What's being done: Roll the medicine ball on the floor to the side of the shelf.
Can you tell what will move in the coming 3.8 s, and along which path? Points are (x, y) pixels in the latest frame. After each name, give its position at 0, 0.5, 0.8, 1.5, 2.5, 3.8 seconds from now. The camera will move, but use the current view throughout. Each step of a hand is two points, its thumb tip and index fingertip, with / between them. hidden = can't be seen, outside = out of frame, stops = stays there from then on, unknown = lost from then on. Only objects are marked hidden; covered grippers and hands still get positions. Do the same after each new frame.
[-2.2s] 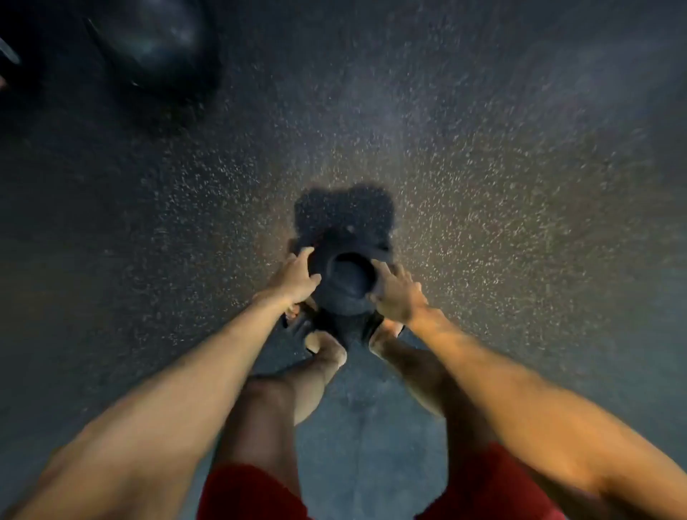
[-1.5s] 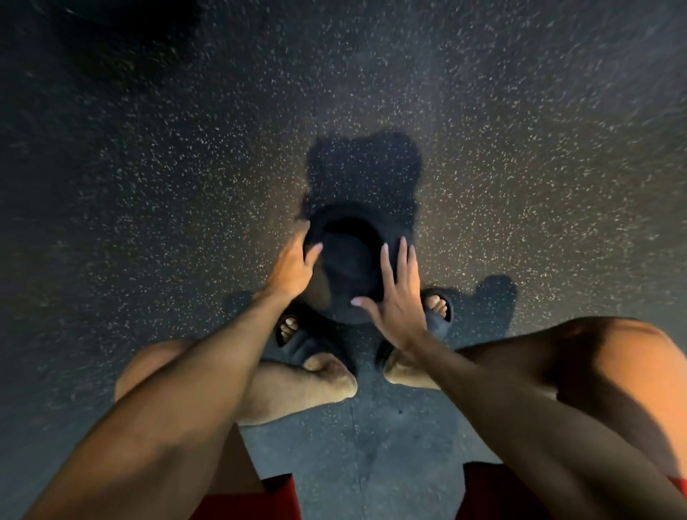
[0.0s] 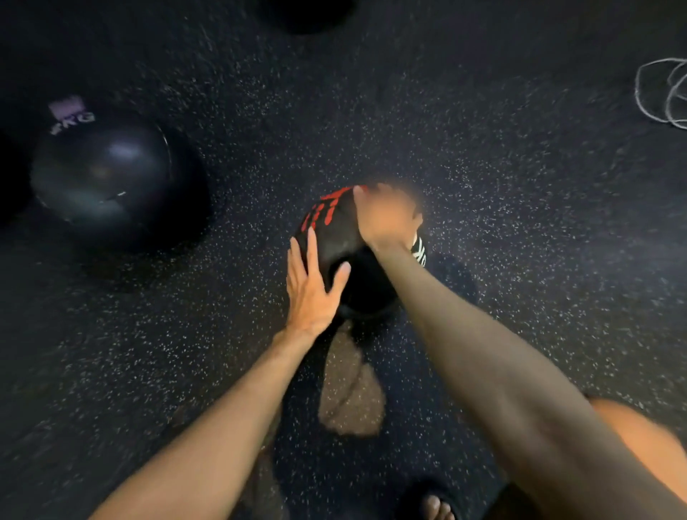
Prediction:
black medicine ball with red handprint: (357, 252) (364, 201) (351, 167) (363, 91) (415, 6) outside
left hand: (342, 266)/(310, 235) (353, 146)/(341, 141) (340, 116)/(337, 117) (358, 93)/(333, 68) (415, 4)/outside outside
right hand: (360, 191)/(381, 189) (380, 180)/(401, 163) (369, 128)/(391, 123) (383, 62)/(401, 54) (426, 1)/outside outside

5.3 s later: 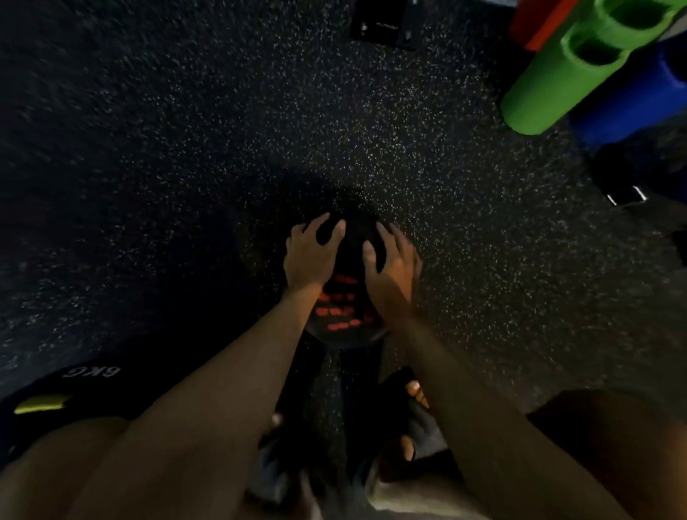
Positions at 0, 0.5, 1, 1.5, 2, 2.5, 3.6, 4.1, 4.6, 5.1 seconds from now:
black medicine ball with red handprint: (349, 279) (347, 210) (351, 156) (348, 101) (353, 60) (362, 33) (367, 59) stops
left hand: (340, 220)/(327, 214) (326, 160)/(314, 150) (341, 143)/(323, 120) (343, 110)/(321, 79) (350, 62)/(333, 30) (361, 15)/outside unknown
right hand: (368, 242)/(377, 228) (366, 132)/(369, 140) (375, 91)/(391, 90) (355, 100)/(386, 75) (362, 52)/(380, 19) (367, 47)/(391, 15) unknown

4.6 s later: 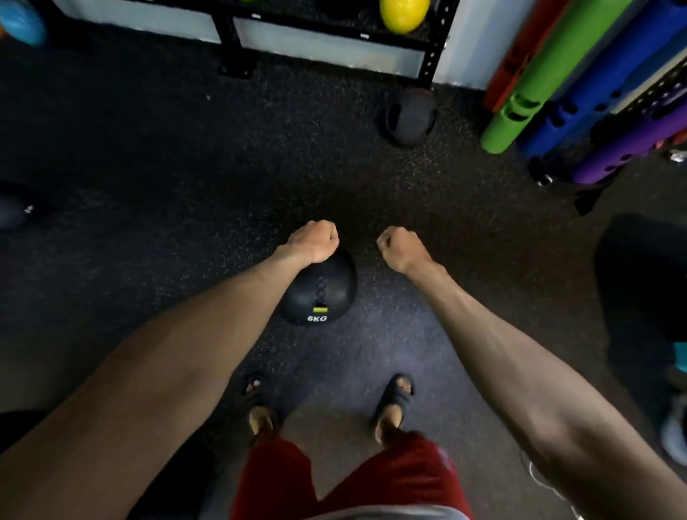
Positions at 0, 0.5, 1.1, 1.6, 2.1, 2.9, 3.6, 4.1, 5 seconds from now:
black 6KG medicine ball with yellow tabs: (319, 285) (319, 285) (325, 272) (332, 253) (342, 236) (343, 214) (342, 189) (346, 161) (348, 113)
left hand: (330, 239)/(333, 246) (289, 293)/(294, 290) (295, 302)/(298, 274) (318, 258)/(313, 232) (329, 250)/(322, 222) (336, 206)/(330, 187) (334, 169)/(330, 157) (336, 133)/(331, 129) (342, 93)/(337, 88)
right hand: (381, 242)/(378, 248) (320, 309)/(320, 310) (304, 301)/(320, 282) (325, 255)/(345, 246) (342, 231)/(358, 225) (341, 202)/(357, 192) (344, 164)/(358, 159) (345, 149)/(361, 143) (356, 94)/(371, 92)

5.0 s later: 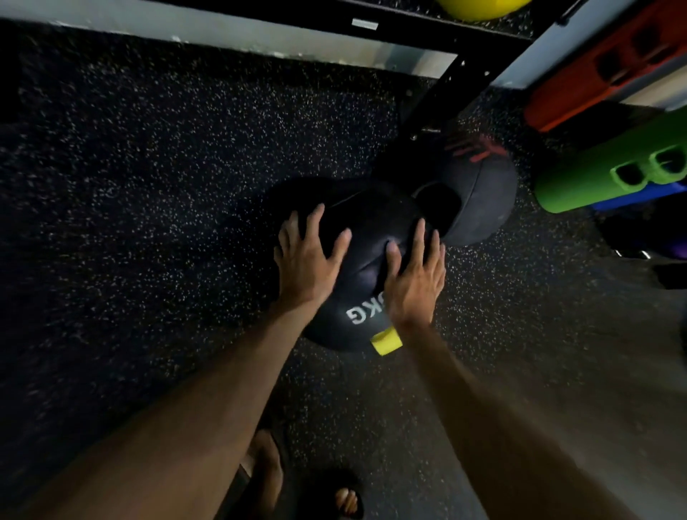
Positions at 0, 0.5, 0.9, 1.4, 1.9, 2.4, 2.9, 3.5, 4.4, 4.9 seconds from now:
black 6KG medicine ball with yellow tabs: (360, 265) (338, 190) (336, 175) (335, 152) (335, 152) (335, 152) hidden hidden hidden hidden
left hand: (349, 239)/(321, 208) (311, 166)/(287, 140) (299, 153)/(275, 131) (243, 249)/(235, 258) unknown
right hand: (391, 237)/(421, 217) (365, 187)/(397, 170) (356, 146)/(387, 137) (379, 193)/(388, 203) unknown

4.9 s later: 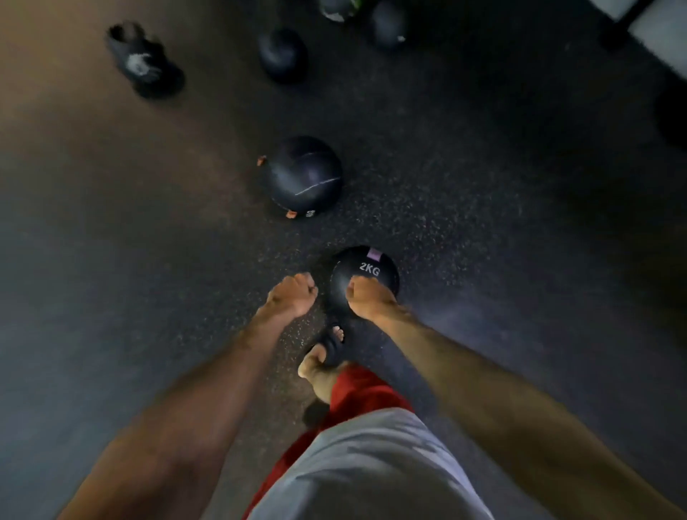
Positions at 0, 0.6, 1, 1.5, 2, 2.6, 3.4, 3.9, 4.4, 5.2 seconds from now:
black 2KG medicine ball with purple tabs: (364, 279) (364, 279) (364, 279) (363, 278) (388, 266) (421, 250) (461, 230) (480, 212) (503, 194) (529, 172)
left hand: (313, 288)/(311, 288) (339, 263)/(339, 263) (336, 268)/(339, 269) (340, 275)/(360, 267) (370, 269)/(390, 248) (409, 253)/(420, 230) (456, 226)/(467, 202) (485, 193)/(487, 180) (508, 177)/(504, 162) (541, 155)/(545, 140)
right hand: (350, 286)/(355, 283) (373, 282)/(370, 286) (355, 292)/(351, 299) (340, 291)/(364, 289) (397, 263)/(415, 272) (435, 244)/(451, 250) (486, 219)/(498, 229) (495, 203)/(514, 211) (517, 181)/(534, 186) (548, 160)/(562, 168)

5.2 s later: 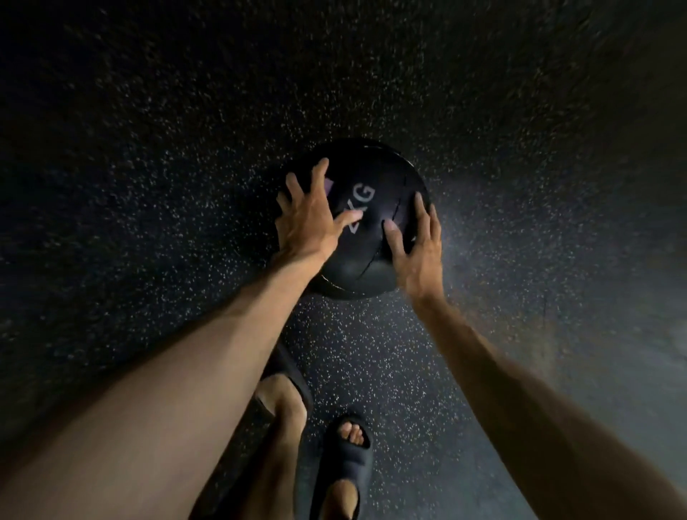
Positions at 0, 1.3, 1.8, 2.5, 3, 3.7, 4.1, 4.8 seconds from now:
black 2KG medicine ball with purple tabs: (356, 219) (389, 28) outside outside outside outside outside outside
left hand: (358, 212)/(321, 161) (393, 52)/outside outside outside outside outside outside outside
right hand: (386, 221)/(416, 195) (434, 9)/(452, 13) outside outside outside outside outside outside

